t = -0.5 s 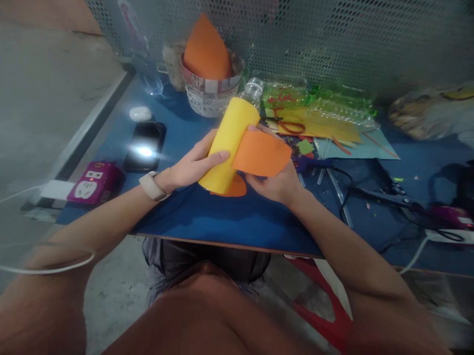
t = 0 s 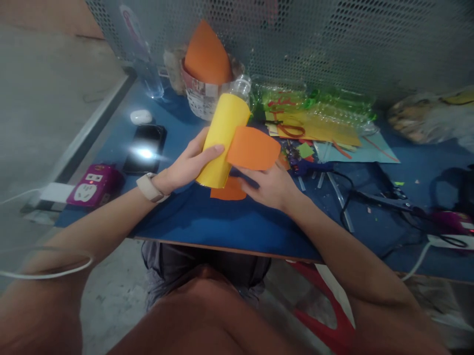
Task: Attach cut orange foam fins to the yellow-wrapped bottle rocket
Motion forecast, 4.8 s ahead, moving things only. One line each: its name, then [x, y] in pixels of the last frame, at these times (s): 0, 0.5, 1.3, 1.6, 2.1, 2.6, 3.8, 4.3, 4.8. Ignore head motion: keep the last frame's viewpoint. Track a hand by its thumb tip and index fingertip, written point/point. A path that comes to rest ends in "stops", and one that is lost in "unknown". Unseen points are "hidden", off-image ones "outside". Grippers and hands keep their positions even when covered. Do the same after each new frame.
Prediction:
yellow-wrapped plastic bottle: [225, 136] [226, 127] [243, 141] [243, 143] stops
orange foam fin: [253, 149] [256, 149] [254, 168] [253, 172] [253, 173] [252, 172] stops
left hand: [222, 148]/[229, 133] [225, 155]/[224, 127] [236, 178]/[235, 138] [236, 179]/[235, 142] [236, 179]/[235, 145] stops
right hand: [243, 176]/[227, 163] [252, 169]/[249, 142] [236, 168]/[241, 172] [236, 170]/[240, 170] [237, 172]/[240, 167] [242, 166]/[247, 167] [249, 161]/[254, 165] [251, 159]/[258, 164] [256, 156]/[260, 162]

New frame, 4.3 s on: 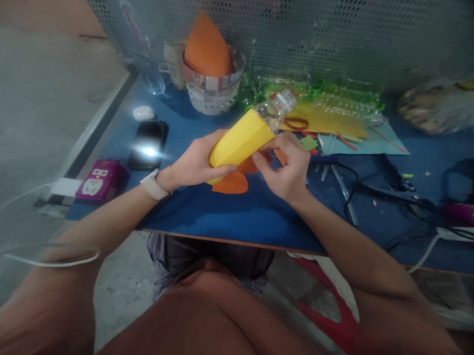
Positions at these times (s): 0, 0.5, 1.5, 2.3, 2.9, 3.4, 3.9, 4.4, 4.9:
yellow-wrapped plastic bottle: [245, 137] [245, 138] [231, 125] [235, 134] stops
orange foam fin: [250, 165] [251, 163] [242, 150] [246, 152] stops
left hand: [239, 171]/[238, 138] [238, 171]/[237, 139] [228, 154]/[220, 126] [241, 172]/[244, 165] [238, 168]/[241, 166] [234, 167]/[239, 169] stops
right hand: [252, 152]/[259, 157] [257, 148]/[261, 155] [273, 139]/[266, 142] [243, 165]/[246, 170] [239, 168]/[242, 172] [236, 171]/[238, 174] [234, 175]/[238, 177] [232, 178]/[239, 174] [235, 171]/[242, 170]

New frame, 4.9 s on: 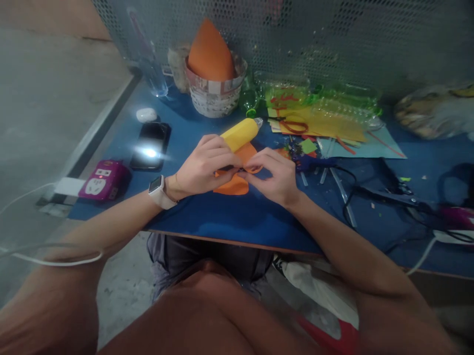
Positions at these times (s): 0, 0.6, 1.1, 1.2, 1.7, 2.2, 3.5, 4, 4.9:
left hand: [235, 166]/[237, 168] [231, 162]/[235, 164] [230, 161]/[235, 165] [228, 160]/[234, 162] [218, 151]/[229, 143] [223, 155]/[228, 137] [218, 150]/[226, 129] [227, 155]/[231, 125] [222, 164]/[234, 143]
right hand: [236, 172]/[243, 172] [240, 172]/[239, 175] [223, 230]/[223, 234] [224, 212]/[224, 213] [225, 197]/[222, 173] [225, 197]/[222, 177] stops

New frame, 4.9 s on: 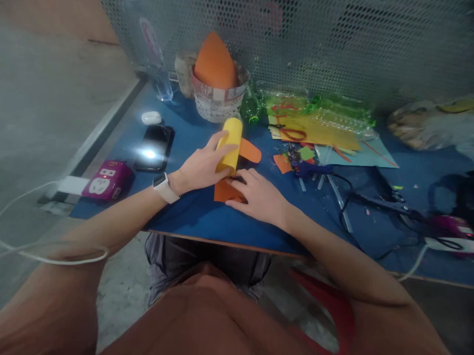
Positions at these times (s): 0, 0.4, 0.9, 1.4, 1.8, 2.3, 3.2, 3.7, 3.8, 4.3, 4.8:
orange foam fin: [227, 191] [225, 194] [226, 193] [228, 193] [229, 193] [229, 193] [229, 193] [229, 194] [229, 194] [227, 207] [251, 157]
left hand: [224, 167]/[236, 148] [231, 167]/[239, 144] [235, 164]/[237, 141] [228, 163]/[235, 140] [232, 156]/[239, 130] [224, 144]/[236, 129] [228, 150]/[242, 132] [231, 154]/[242, 137] [231, 155]/[241, 137] [231, 154]/[239, 139] [226, 149]/[236, 135]
right hand: [225, 200]/[225, 182] [224, 205]/[222, 194] [218, 212]/[220, 184] [222, 207]/[230, 180] [227, 201]/[238, 189] [230, 198]/[235, 186] [229, 204]/[226, 182] [229, 203]/[224, 183] [229, 203]/[225, 185] [232, 206]/[226, 202] [251, 173]/[248, 176]

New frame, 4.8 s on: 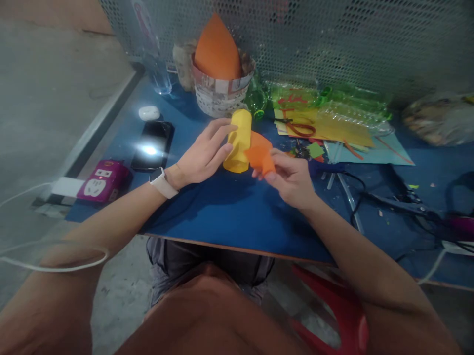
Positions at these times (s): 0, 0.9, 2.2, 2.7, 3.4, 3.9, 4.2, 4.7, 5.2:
orange foam fin: [260, 158] [250, 161] [247, 137] [247, 139] [248, 174] [243, 181] [245, 179] [242, 173] [243, 170]
left hand: [230, 147]/[240, 131] [243, 160]/[233, 165] [235, 144]/[226, 149] [233, 145]/[227, 149] [236, 164]/[237, 168] [239, 162]/[245, 162] [245, 172]/[249, 163] [245, 168]/[246, 162] [245, 167]/[242, 162]
right hand: [258, 174]/[253, 176] [245, 173]/[248, 159] [235, 185]/[235, 189] [227, 248]/[228, 252] [251, 169]/[247, 172] [252, 168]/[248, 176] [254, 167]/[248, 174] [251, 170]/[251, 161] [252, 170]/[251, 166]

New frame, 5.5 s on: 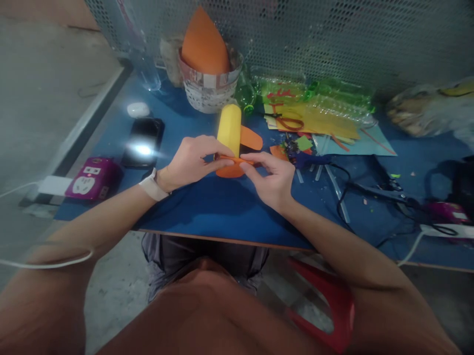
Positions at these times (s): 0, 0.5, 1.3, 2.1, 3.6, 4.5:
right hand: [239, 162]/[238, 159] [238, 163]/[235, 162] [239, 165]/[236, 164] [238, 164]/[238, 166] [246, 155]/[244, 161] [236, 167]/[238, 167]

